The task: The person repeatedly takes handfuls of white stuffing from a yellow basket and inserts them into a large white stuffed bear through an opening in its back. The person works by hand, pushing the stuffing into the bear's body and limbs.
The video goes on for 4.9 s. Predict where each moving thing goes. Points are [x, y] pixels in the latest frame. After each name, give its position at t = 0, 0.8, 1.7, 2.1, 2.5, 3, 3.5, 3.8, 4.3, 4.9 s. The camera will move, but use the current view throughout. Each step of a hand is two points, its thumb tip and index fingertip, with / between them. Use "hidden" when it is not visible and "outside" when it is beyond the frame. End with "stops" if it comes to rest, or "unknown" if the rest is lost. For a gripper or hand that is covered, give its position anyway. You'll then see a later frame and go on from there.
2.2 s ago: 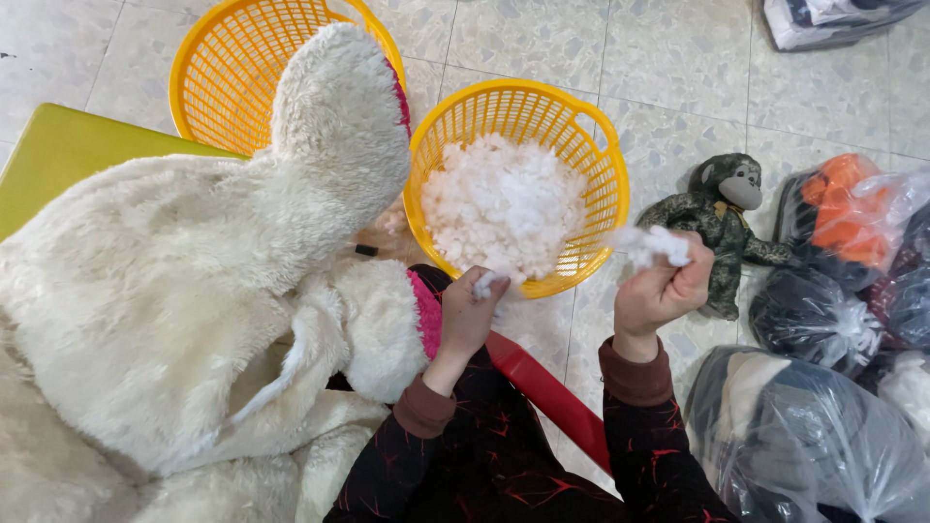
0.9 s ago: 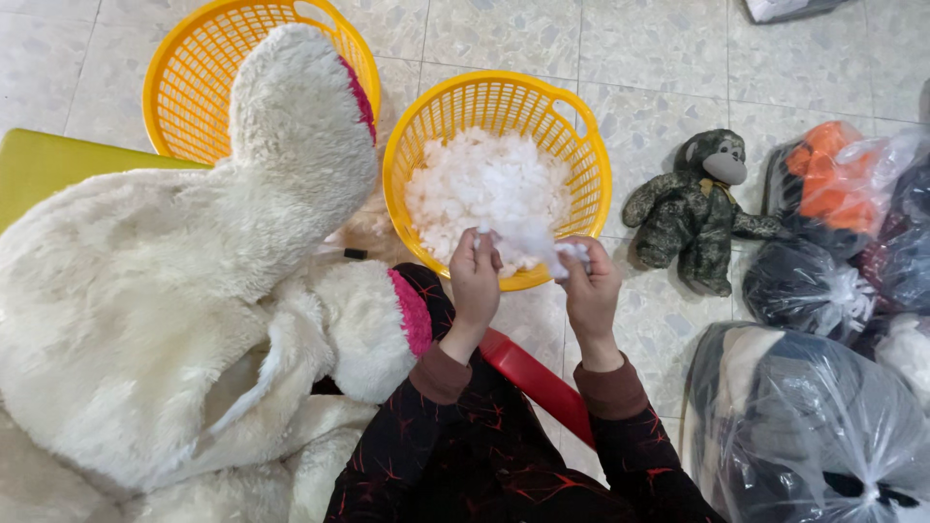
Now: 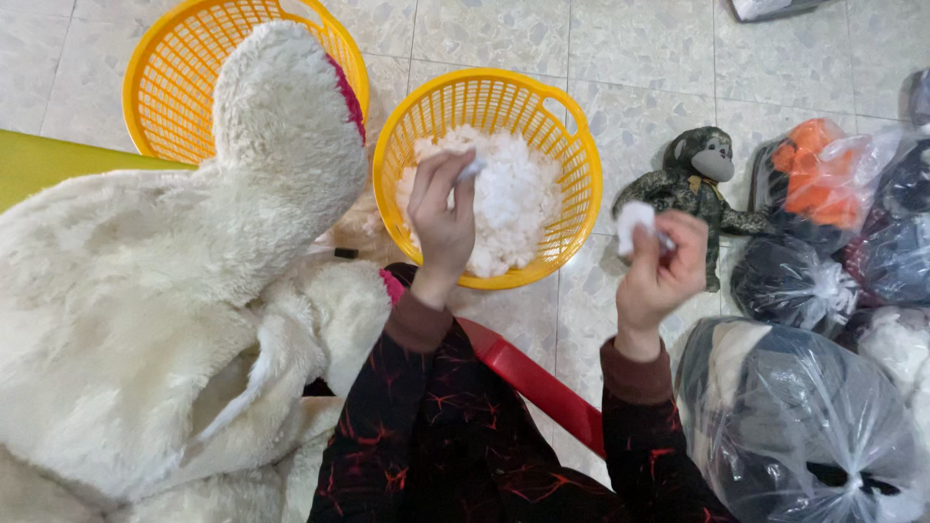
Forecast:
large white stuffed bear: [87, 346] [89, 392] [111, 382] [118, 373] [114, 372] [122, 377] [99, 384] [72, 401] [65, 405] [78, 394]
left hand: [468, 178]/[468, 156] [276, 346]/[279, 345] [319, 315]/[322, 299] [316, 289]/[316, 271] [306, 288]/[285, 273] [327, 301]/[326, 287] [285, 330]/[289, 315] [247, 418]/[249, 393] [226, 388]/[214, 367] [209, 395]/[206, 380]
right hand: [639, 225]/[649, 226] [367, 334]/[356, 285] [362, 285]/[351, 282] [355, 290]/[346, 278] [391, 263]/[379, 253] [381, 284]/[359, 270] [403, 260]/[393, 253] [338, 291]/[338, 273] [302, 350]/[286, 327] [261, 373]/[222, 371]

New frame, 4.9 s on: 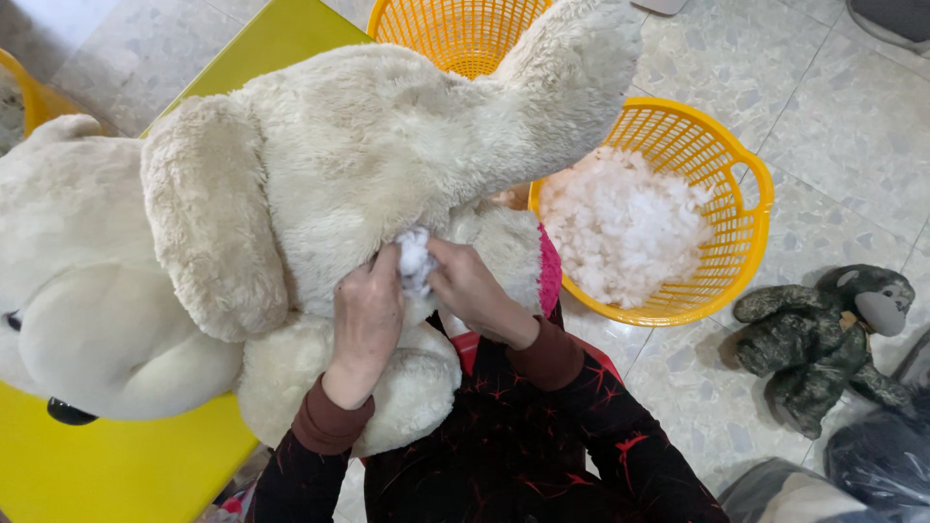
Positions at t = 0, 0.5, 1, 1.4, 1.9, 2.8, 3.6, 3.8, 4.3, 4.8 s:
large white stuffed bear: [308, 218] [298, 223] [308, 216] [304, 193] stops
clump of white stuffing: [414, 259] [394, 270] [387, 279] [578, 241] [647, 263] [635, 275] [635, 285] [638, 287] [611, 286] [596, 276]
left hand: [391, 268]/[396, 255] [366, 288]/[379, 263] [356, 290]/[353, 271] [561, 254]/[563, 225] [633, 241]/[630, 234] [635, 273]/[631, 258] [633, 281]/[640, 263] [635, 282]/[637, 274] [616, 279]/[617, 260] [601, 268]/[599, 241]
right hand: [433, 271]/[409, 254] [422, 256]/[418, 257] [417, 293]/[401, 250] [635, 239]/[600, 217] [708, 274]/[707, 256] [651, 292]/[664, 271] [661, 286]/[670, 248] [663, 274]/[662, 262] [711, 205]/[770, 180] [671, 255]/[685, 238]

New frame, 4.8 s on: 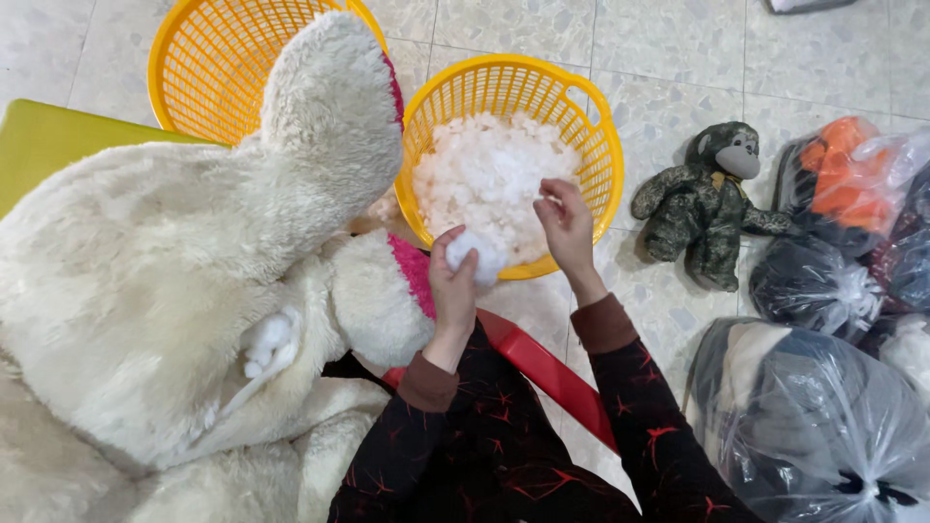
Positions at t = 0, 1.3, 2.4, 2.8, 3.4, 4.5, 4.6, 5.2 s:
large white stuffed bear: [109, 323] [109, 323] [101, 365] [52, 409] [52, 409] [97, 372] [106, 369] [96, 347]
clump of white stuffing: [475, 259] [596, 250] hidden hidden hidden hidden hidden hidden
clump of white stuffing: hidden hidden hidden [245, 373] [375, 304] hidden hidden hidden
left hand: [476, 249]/[464, 224] [494, 220]/[491, 206] [266, 327]/[265, 302] [234, 391]/[221, 363] [341, 327]/[335, 305] [264, 353]/[271, 353] [265, 333]/[272, 337] [257, 367]/[252, 352]
right hand: [537, 205]/[542, 185] [606, 238]/[601, 232] [367, 308]/[351, 266] [344, 325]/[324, 298] [380, 308]/[359, 292] [390, 298]/[375, 252] [359, 325]/[341, 280] [292, 392]/[268, 306]

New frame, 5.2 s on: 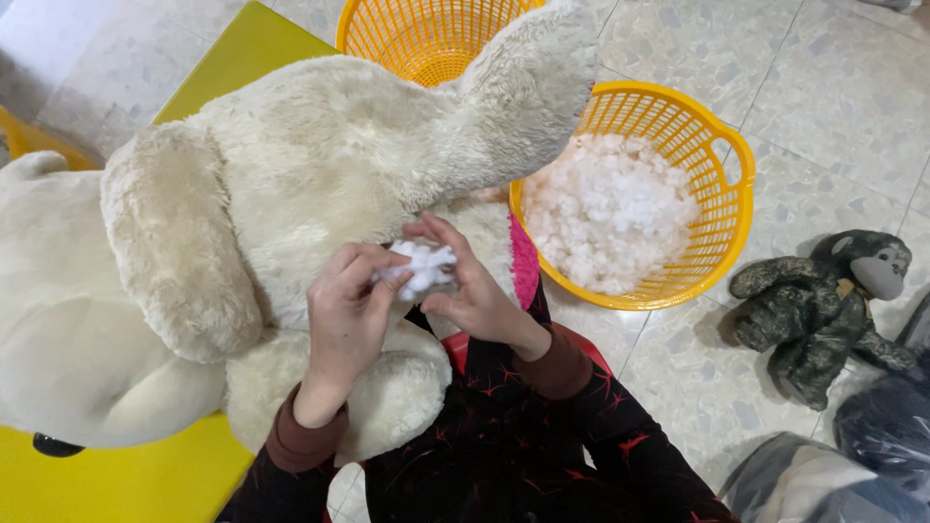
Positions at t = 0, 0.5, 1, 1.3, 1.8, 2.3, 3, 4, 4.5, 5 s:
large white stuffed bear: [273, 235] [273, 235] [273, 235] [273, 235] [273, 235] [273, 235] [264, 233] [251, 246] [243, 222] [256, 225]
clump of white stuffing: [421, 267] [622, 247] [778, 301] [773, 296] [739, 288] [762, 216] hidden hidden hidden hidden
left hand: [403, 269]/[405, 255] [563, 247]/[568, 229] [691, 278]/[706, 248] [726, 280]/[740, 267] [681, 268]/[685, 231] [616, 236]/[605, 173] [369, 285]/[378, 281] [390, 256]/[390, 255] [398, 262]/[401, 260] [415, 260]/[431, 253]
right hand: [419, 302]/[425, 224] [662, 262]/[662, 238] [793, 309]/[803, 291] [779, 308]/[799, 292] [743, 299]/[781, 265] [758, 237]/[790, 216] [488, 275]/[480, 258] [501, 280]/[500, 232] [501, 290]/[545, 240] [512, 281]/[512, 270]

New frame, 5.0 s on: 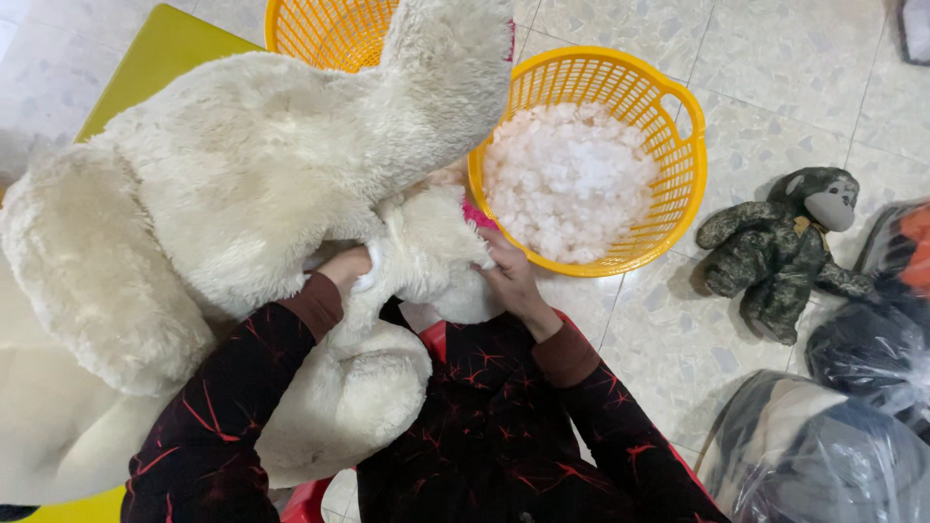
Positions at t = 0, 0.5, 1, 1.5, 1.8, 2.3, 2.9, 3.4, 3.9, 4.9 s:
large white stuffed bear: [201, 250] [209, 260] [214, 255] [212, 254] [232, 255] [230, 251] [220, 261] [230, 255] [244, 264] [213, 251]
clump of white stuffing: hidden hidden hidden hidden hidden hidden hidden [328, 306] [208, 376] [732, 260]
left hand: [379, 260]/[395, 250] [386, 242]/[405, 237] [382, 253]/[376, 227] [339, 285]/[324, 250] [379, 266]/[374, 236] [384, 278]/[398, 269] [333, 324]/[338, 292] [317, 323]/[321, 303] [172, 382]/[169, 375] [639, 139]/[640, 125]
right hand: [476, 267]/[474, 255] [475, 256]/[476, 254] [512, 239]/[503, 233] [507, 223]/[503, 220] [486, 224]/[466, 217] [490, 195]/[492, 216] [438, 252]/[426, 235] [359, 291]/[347, 283] [378, 270]/[365, 265] [737, 254]/[736, 253]

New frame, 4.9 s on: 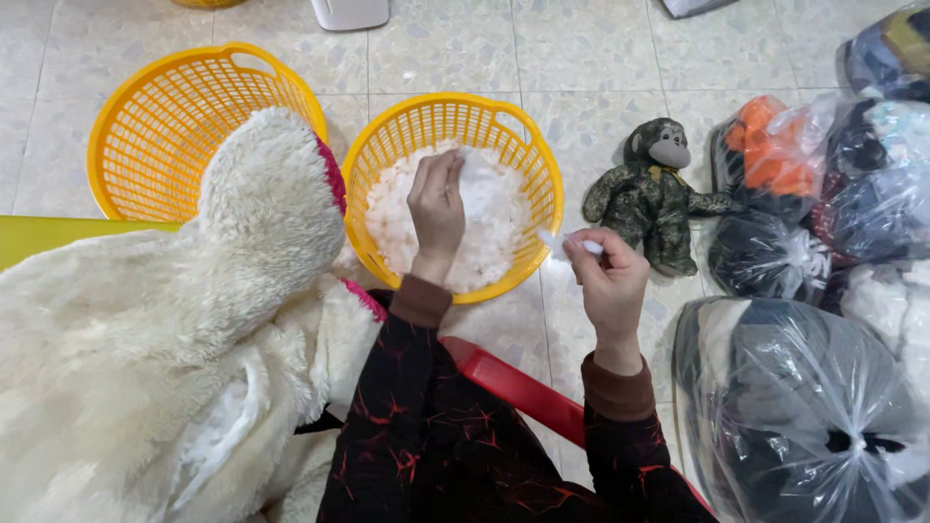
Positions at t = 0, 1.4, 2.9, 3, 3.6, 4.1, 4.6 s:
large white stuffed bear: [80, 392] [80, 392] [80, 392] [80, 392] [80, 392] [80, 392] [76, 436]
clump of white stuffing: hidden hidden [351, 302] [384, 292] hidden hidden hidden
left hand: [458, 164]/[453, 152] [347, 378]/[321, 378] [342, 341]/[315, 305] [350, 304]/[350, 288] [428, 271]/[403, 210] [177, 463]/[126, 456] [159, 481]/[108, 465]
right hand: [569, 240]/[569, 239] [429, 286]/[415, 254] [377, 291]/[364, 276] [398, 288]/[388, 273] [489, 240]/[505, 185] [270, 372]/[233, 362] [207, 389]/[212, 387]

